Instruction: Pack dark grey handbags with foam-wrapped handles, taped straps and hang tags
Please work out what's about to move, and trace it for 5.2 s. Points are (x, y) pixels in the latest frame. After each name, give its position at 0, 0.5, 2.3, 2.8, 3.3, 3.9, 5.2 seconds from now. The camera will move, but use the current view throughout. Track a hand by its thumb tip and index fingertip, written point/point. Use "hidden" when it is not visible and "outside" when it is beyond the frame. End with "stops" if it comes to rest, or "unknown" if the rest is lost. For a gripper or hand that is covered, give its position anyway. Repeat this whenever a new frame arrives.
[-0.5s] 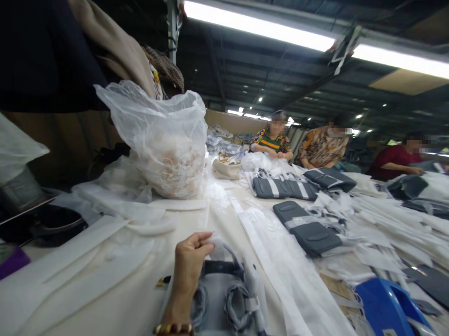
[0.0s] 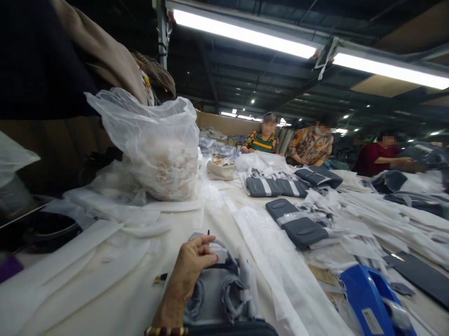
translucent plastic wrapping strip: (217, 252) (213, 319) outside outside outside outside outside
left hand: (219, 255)/(216, 239) outside/(219, 323) outside outside outside outside outside

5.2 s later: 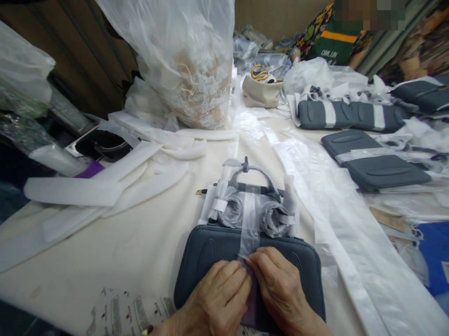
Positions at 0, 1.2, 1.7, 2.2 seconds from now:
translucent plastic wrapping strip: (249, 247) hidden hidden (248, 264)
right hand: (258, 259)/(250, 270) outside outside outside

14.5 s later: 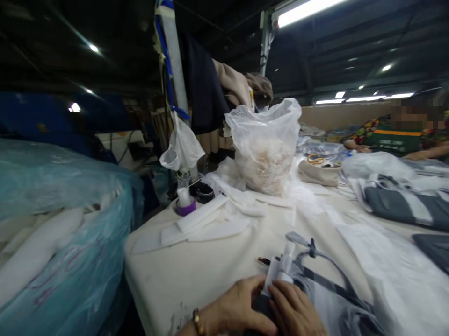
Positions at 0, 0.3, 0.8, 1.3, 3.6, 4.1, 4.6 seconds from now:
dark grey handbag: (309, 313) (306, 316) (302, 321) (301, 326) hidden (279, 286) (282, 297)
translucent plastic wrapping strip: (337, 313) (333, 312) (326, 310) (321, 300) hidden hidden hidden
white foam sheet: (226, 229) (227, 228) (228, 229) (222, 297) (286, 277) (271, 318) (263, 316)
left hand: (275, 322)/(273, 280) (219, 238)/(222, 223) (237, 255)/(230, 230) (226, 281)/(224, 274) (282, 279)/(276, 256) (284, 305)/(276, 313) (263, 287)/(272, 283)

